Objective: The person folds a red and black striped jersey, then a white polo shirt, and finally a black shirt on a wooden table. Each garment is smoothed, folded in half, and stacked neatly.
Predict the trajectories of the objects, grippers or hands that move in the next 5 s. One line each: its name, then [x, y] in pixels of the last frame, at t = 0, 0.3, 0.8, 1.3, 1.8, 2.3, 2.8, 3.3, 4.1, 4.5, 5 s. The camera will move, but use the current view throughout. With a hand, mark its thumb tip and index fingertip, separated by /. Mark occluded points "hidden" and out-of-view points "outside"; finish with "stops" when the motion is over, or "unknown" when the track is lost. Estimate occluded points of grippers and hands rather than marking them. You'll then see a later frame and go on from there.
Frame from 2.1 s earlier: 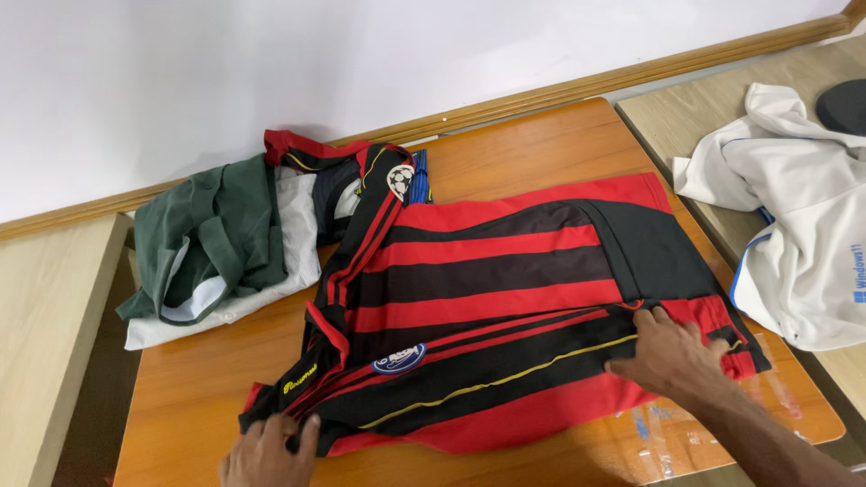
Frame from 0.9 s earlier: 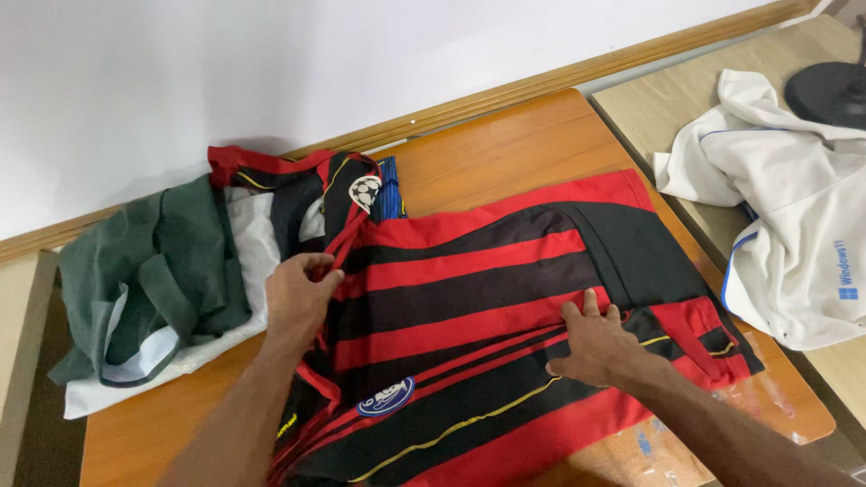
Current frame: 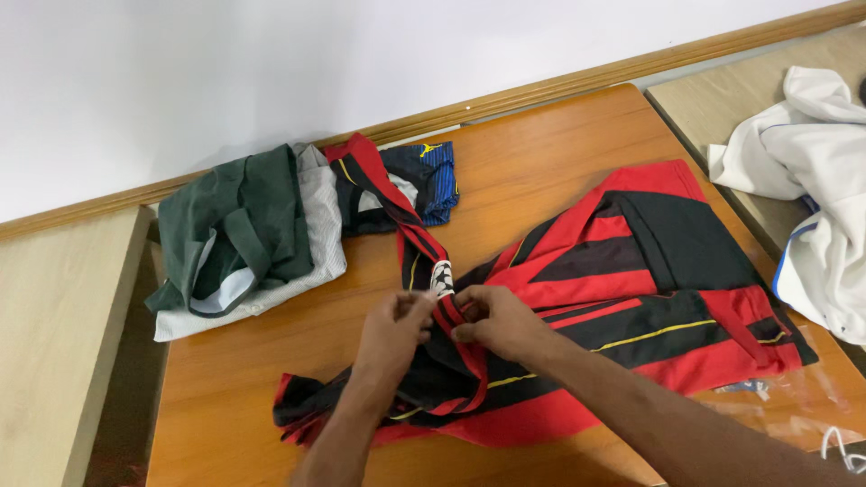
red and black striped jersey: [555, 318] [564, 322] [518, 300] [525, 319] [552, 323] [553, 329] [556, 318] [547, 319] [533, 318] [534, 324] [549, 333]
left hand: [430, 294]/[430, 300] [430, 268]/[421, 250] [269, 170]/[251, 137] [314, 139]/[302, 99] [502, 419]/[518, 408] [498, 305]/[501, 302] [586, 350]/[623, 316] [468, 286]/[465, 275] [102, 255]/[105, 253] [170, 254]/[147, 237] [137, 268]/[123, 253]
right hand: [457, 336]/[454, 312] [435, 342]/[422, 326] [492, 375]/[490, 310] [510, 297]/[518, 298] [513, 307]/[533, 254] [507, 309]/[509, 294] [555, 240]/[565, 239] [549, 254]/[536, 254] [637, 230]/[631, 171] [631, 222]/[630, 199] [719, 292]/[707, 278]

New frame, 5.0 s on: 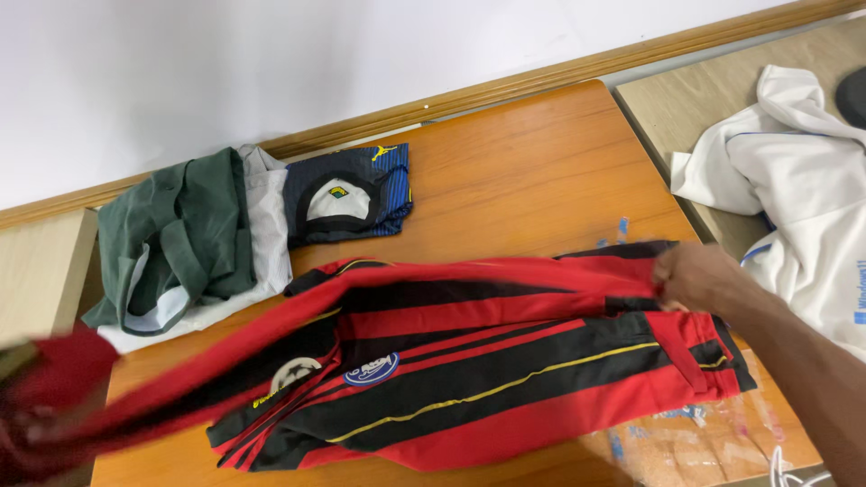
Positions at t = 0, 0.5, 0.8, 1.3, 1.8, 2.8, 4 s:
red and black striped jersey: [487, 352] [494, 356] [498, 369] [491, 355] [492, 351] [485, 343] [494, 349]
left hand: [56, 284]/[43, 267] [304, 429]/[319, 398] [434, 332]/[410, 294] [362, 352]/[371, 329] [345, 356]/[341, 350] [409, 375]/[397, 338] [370, 383]/[371, 361]
right hand: [672, 307]/[662, 291] [557, 289]/[564, 269] [454, 366]/[439, 317] [593, 252]/[572, 232] [628, 239]/[629, 226] [594, 316]/[591, 278] [629, 326]/[641, 308]

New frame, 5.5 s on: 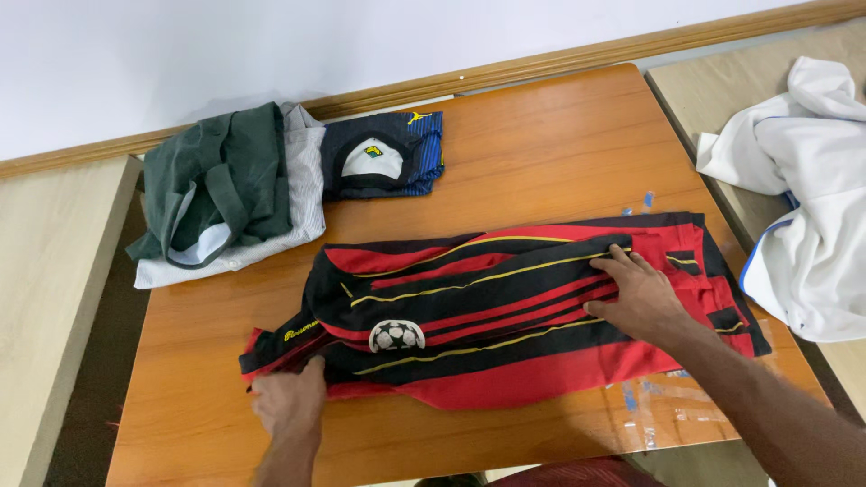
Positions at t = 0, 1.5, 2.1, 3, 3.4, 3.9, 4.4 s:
red and black striped jersey: [507, 314] [497, 310] [499, 310] [499, 308] [497, 313] [488, 313] [440, 306]
left hand: [321, 359]/[274, 383] [312, 359]/[318, 359] [333, 357]/[339, 360] [330, 359]/[309, 364] [411, 367]/[392, 321] [453, 344]/[424, 311] [513, 269]/[515, 274]
right hand: [588, 311]/[595, 260] [641, 309]/[715, 300] [642, 281]/[686, 307] [644, 279]/[685, 285] [631, 295]/[658, 299] [631, 279]/[666, 254] [516, 303]/[510, 298]

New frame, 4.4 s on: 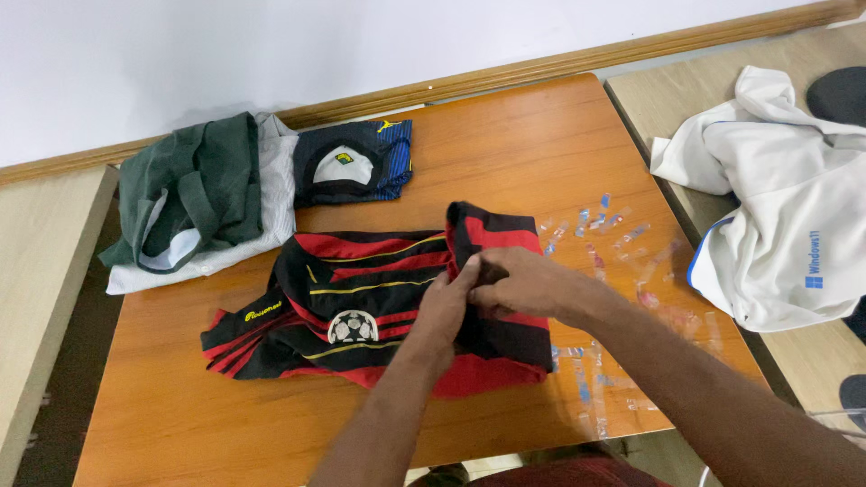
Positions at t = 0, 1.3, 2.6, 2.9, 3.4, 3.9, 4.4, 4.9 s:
red and black striped jersey: [406, 300] [410, 303] [436, 295] [405, 297] [377, 313] [359, 318] [349, 318] [349, 319]
left hand: [475, 261]/[481, 268] [476, 360]/[469, 302] [498, 225]/[503, 245] [398, 268]/[392, 253] [322, 327]/[289, 288] [310, 254]/[297, 230] [315, 233]/[311, 232] [339, 286]/[324, 240]
right hand: [478, 294]/[475, 290] [500, 312]/[493, 248] [485, 261]/[517, 228] [417, 307]/[410, 261] [431, 356]/[418, 311] [381, 339]/[370, 283] [353, 369]/[350, 288] [345, 328]/[351, 250]

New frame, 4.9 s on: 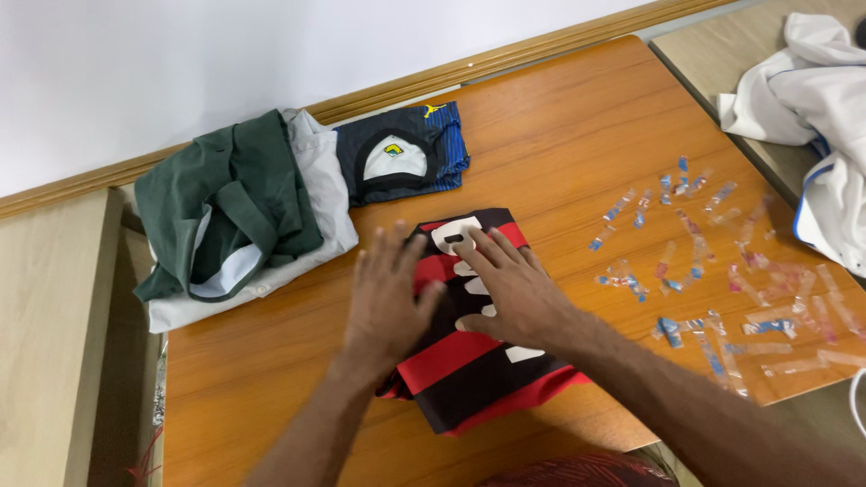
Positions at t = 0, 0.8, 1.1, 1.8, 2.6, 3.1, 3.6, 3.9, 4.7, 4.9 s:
red and black striped jersey: [460, 322] [475, 321] [475, 321] [428, 208] [456, 306] [451, 309] [469, 321] [496, 338] [503, 303] [503, 303]
left hand: [438, 289]/[414, 241] [417, 354]/[372, 360] [402, 350]/[378, 346] [346, 234]/[412, 217] [388, 328]/[362, 336] [391, 318]/[379, 335] [410, 296]/[411, 309] [442, 312]/[421, 315] [532, 391]/[518, 432] [479, 339]/[461, 375]
right hand: [461, 332]/[453, 247] [507, 291]/[545, 257] [512, 306]/[517, 287] [470, 266]/[430, 230] [508, 288]/[555, 249] [497, 290]/[510, 274] [526, 301]/[532, 287] [537, 287]/[538, 285] [487, 263]/[480, 250] [519, 304]/[542, 323]

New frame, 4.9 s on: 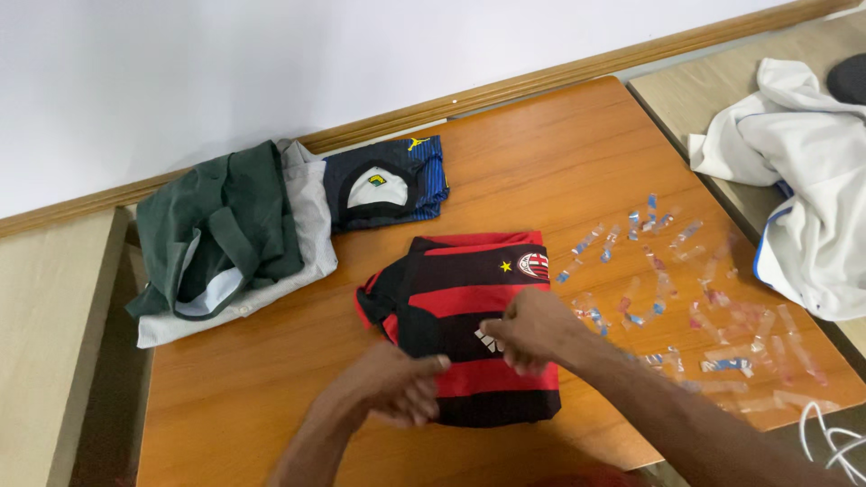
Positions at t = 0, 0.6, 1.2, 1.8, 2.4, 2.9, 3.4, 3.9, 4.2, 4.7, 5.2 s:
red and black striped jersey: [467, 327] [453, 325] [461, 333] [464, 352] [361, 179] stops
white polo shirt: [798, 183] [798, 183] [798, 183] [798, 183] [798, 183] [798, 183] [798, 183] [798, 183] [812, 171] [756, 160] [657, 253]
left hand: [445, 363]/[427, 397] [430, 288]/[411, 233] [421, 350]/[378, 353] [445, 382]/[410, 348] [295, 211]/[243, 177] [451, 394]/[403, 337] [566, 351]/[531, 310] [644, 328]/[600, 295] [685, 295]/[642, 269] [740, 129]/[736, 159] [722, 185]/[699, 186]
right hand: [484, 330]/[506, 350] [494, 384]/[505, 414] [520, 305]/[549, 308] [504, 347]/[520, 319] [433, 197]/[464, 161] [529, 296]/[544, 281] [673, 262]/[687, 249] [838, 213]/outside [826, 183]/[838, 188] [721, 181]/[698, 176] [661, 249]/[655, 160]

